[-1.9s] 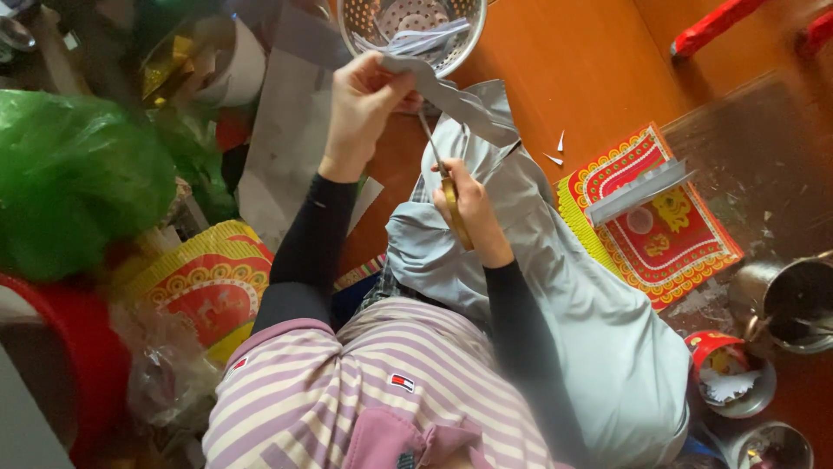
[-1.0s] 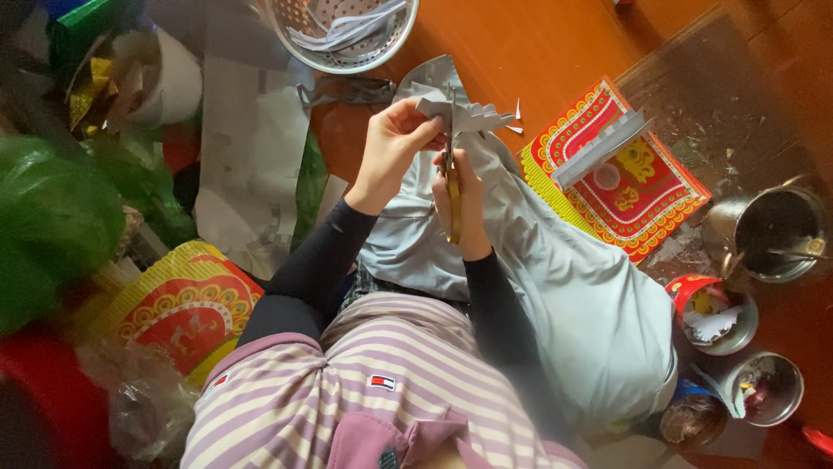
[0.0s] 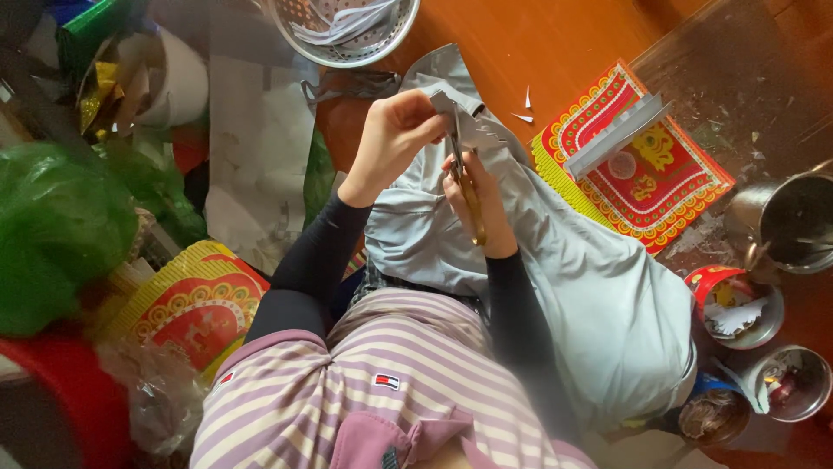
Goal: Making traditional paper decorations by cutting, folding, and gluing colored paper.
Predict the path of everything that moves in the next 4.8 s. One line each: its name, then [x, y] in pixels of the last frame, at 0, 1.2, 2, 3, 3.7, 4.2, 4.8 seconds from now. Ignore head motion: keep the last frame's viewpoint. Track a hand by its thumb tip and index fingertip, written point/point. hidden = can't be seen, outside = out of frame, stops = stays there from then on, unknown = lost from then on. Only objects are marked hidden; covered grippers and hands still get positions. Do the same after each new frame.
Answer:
gold-handled scissors: [462, 176] [445, 263] stops
folded gray paper strip: [449, 115] [513, 129] [508, 114] [530, 165] [569, 207] outside outside
left hand: [445, 120]/[440, 124] [472, 114]/[479, 110] [460, 90]/[469, 76] [497, 119]/[509, 115] [571, 176]/[573, 177] [582, 179]/[583, 181] [565, 190]/[566, 190]
right hand: [446, 179]/[446, 167] [492, 206]/[501, 195] [469, 197]/[469, 187] [578, 205]/[539, 180] [566, 246]/[574, 234] [762, 427]/[765, 428] outside

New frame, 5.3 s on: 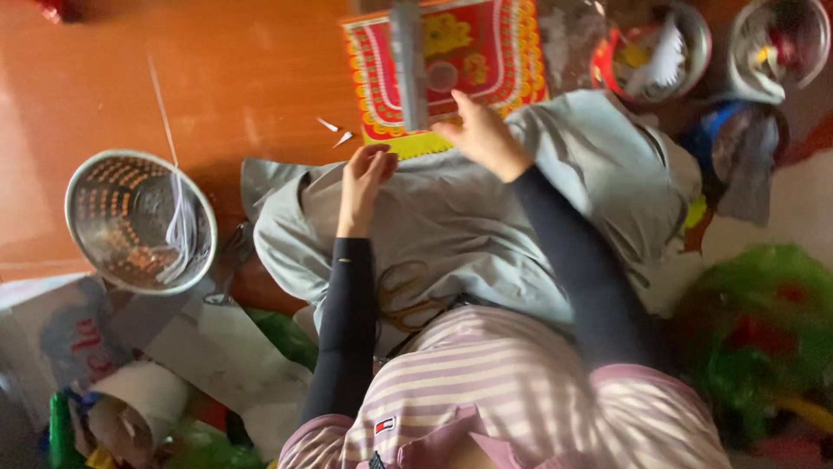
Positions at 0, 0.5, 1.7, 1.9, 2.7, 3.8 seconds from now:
gold-handled scissors: [398, 297] [398, 297] [398, 297] [398, 297] [379, 282] [386, 169]
folded gray paper strip: [410, 68] [431, 82] [446, 170] [490, 144] [236, 181] [252, 172]
left hand: [380, 151]/[387, 147] [365, 148]/[372, 138] [423, 184]/[423, 187] [409, 215]/[413, 222] [225, 199]/[229, 186] [262, 176]/[259, 163]
right hand: [439, 126]/[453, 93] [433, 132]/[434, 100] [448, 125]/[447, 133] [515, 93]/[509, 98] [367, 281]/[333, 265] [361, 193]/[351, 186]

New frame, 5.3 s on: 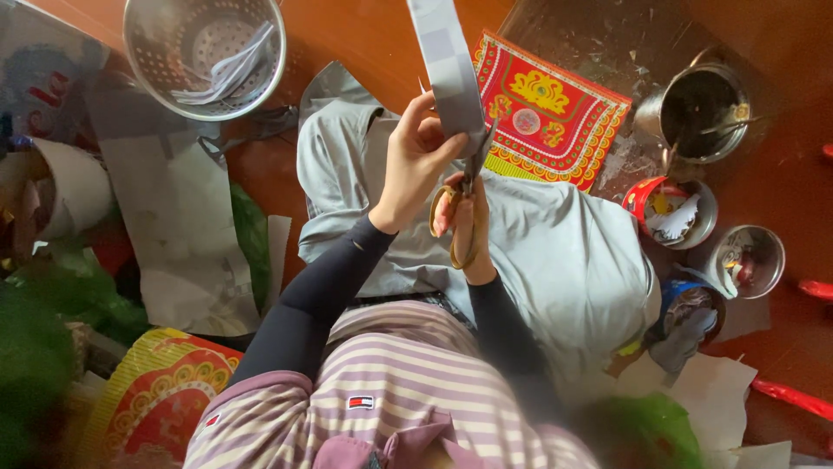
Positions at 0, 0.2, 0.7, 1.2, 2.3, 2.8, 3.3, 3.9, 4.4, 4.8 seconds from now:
gold-handled scissors: [465, 193] [467, 191] [465, 198] [464, 198] [451, 217] [456, 201] [453, 219] [440, 226] [464, 209] [447, 226]
folded gray paper strip: [449, 68] [452, 82] [472, 76] [454, 86] [449, 108] [465, 127] [442, 154] [452, 160] [456, 154] [453, 187]
left hand: [462, 138]/[451, 95] [464, 140]/[456, 95] [452, 148]/[453, 73] [443, 161]/[450, 99] [443, 135]/[444, 137] [445, 160]/[433, 163] [448, 166]/[450, 160] [453, 153]/[458, 153] [448, 163]/[437, 163] [443, 149]/[452, 143]
right hand: [475, 195]/[447, 180] [477, 204]/[450, 172] [462, 213]/[448, 196] [449, 211]/[448, 201] [452, 214]/[438, 205] [451, 209]/[442, 197] [453, 202]/[445, 195] [464, 198]/[442, 197] [448, 210]/[449, 204] [467, 196]/[441, 201]

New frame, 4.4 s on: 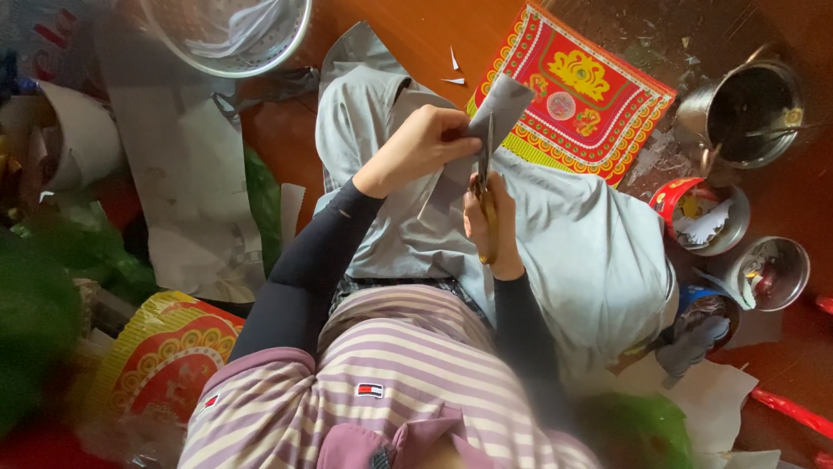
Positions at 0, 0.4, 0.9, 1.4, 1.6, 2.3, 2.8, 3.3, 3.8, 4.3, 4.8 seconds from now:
gold-handled scissors: [483, 193] [462, 208] [464, 216] [467, 197] [471, 192] [480, 180] [461, 199] [357, 185] [445, 207] [478, 181] [478, 181]
folded gray paper strip: [484, 133] [477, 170] [467, 164] [466, 155] [472, 150] [469, 198] [421, 146] [268, 149] [221, 99] [282, 91] [375, 63]
left hand: [475, 142]/[462, 141] [472, 127]/[481, 121] [470, 112]/[461, 125] [468, 119]/[452, 130] [472, 127]/[461, 136] [483, 147]/[477, 155] [437, 150]/[433, 150] [282, 110]/[278, 111] [220, 80]/[215, 87] [372, 34]/[359, 18] [447, 46]/[447, 43]
right hand: [467, 192]/[468, 186] [488, 179]/[458, 181] [449, 201]/[454, 177] [450, 195]/[449, 192] [455, 189]/[457, 191] [474, 181]/[461, 170] [447, 199]/[450, 191] [350, 194]/[351, 180] [422, 208]/[420, 201] [463, 182]/[462, 178] [464, 181]/[463, 180]

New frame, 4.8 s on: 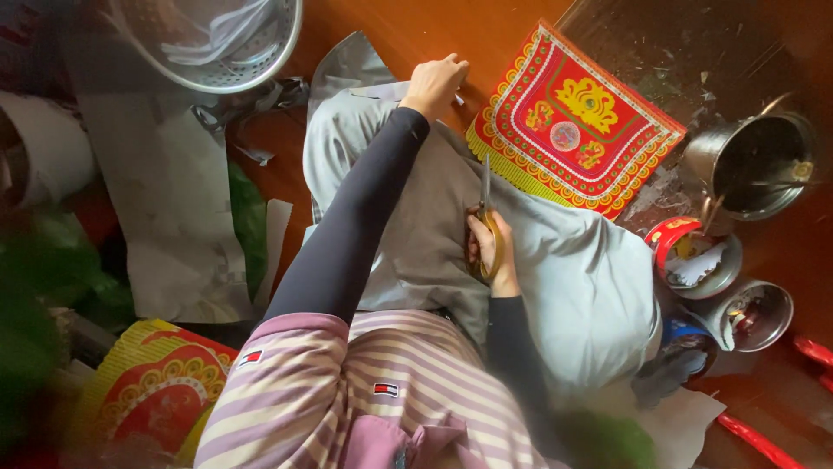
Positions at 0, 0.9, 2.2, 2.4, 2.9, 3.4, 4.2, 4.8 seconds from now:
gold-handled scissors: [485, 219] [483, 219] [494, 201] [501, 214] [537, 214] [512, 225] [494, 220] [436, 228]
folded gray paper strip: [384, 92] [197, 162] [437, 171] [497, 180] [506, 149] [522, 138] [512, 162] [426, 157]
left hand: [457, 78]/[458, 76] [263, 83]/[260, 84] [472, 69]/[522, 71] [505, 116]/[562, 95] [497, 198]/[535, 189] [506, 153]/[502, 156] [511, 158]/[504, 157] [413, 182]/[407, 181]
right hand: [472, 218]/[470, 216] [468, 215]/[468, 213] [475, 207]/[479, 177] [470, 225]/[482, 191] [505, 219]/[526, 195] [499, 239]/[498, 199] [481, 219]/[482, 208] [420, 237]/[416, 220]

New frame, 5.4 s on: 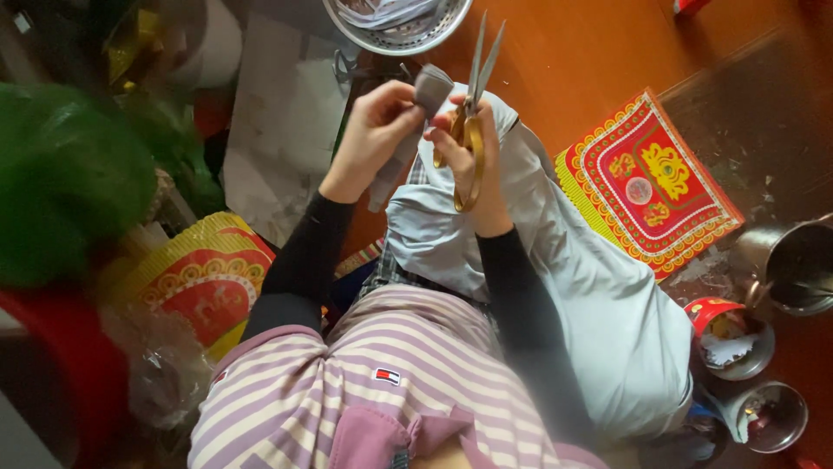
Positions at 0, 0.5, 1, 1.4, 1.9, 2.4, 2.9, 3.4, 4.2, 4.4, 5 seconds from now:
gold-handled scissors: [467, 120] [452, 121] [603, 177] [586, 236] [573, 203] [576, 207] [565, 198] [453, 121] [566, 226] [584, 250] outside
folded gray paper strip: [414, 124] [391, 101] [518, 172] [582, 119] [641, 179] [645, 171] [599, 151] [453, 70] [541, 89] [596, 133] [564, 189]
left hand: [422, 109]/[426, 102] [401, 91]/[397, 93] [475, 173]/[482, 156] [531, 93]/[542, 80] [600, 143]/[617, 130] [604, 156]/[596, 162] [578, 128]/[569, 130] [414, 39]/[417, 42] [519, 62]/[517, 61] [580, 98]/[581, 100] [581, 169]/[585, 175]
right hand: [436, 132]/[450, 106] [424, 130]/[449, 87] [561, 177]/[593, 157] [576, 216]/[589, 209] [560, 195]/[559, 189] [569, 200]/[565, 188] [540, 199]/[553, 180] [432, 139]/[447, 114] [546, 222]/[549, 212] [564, 255]/[583, 240] outside

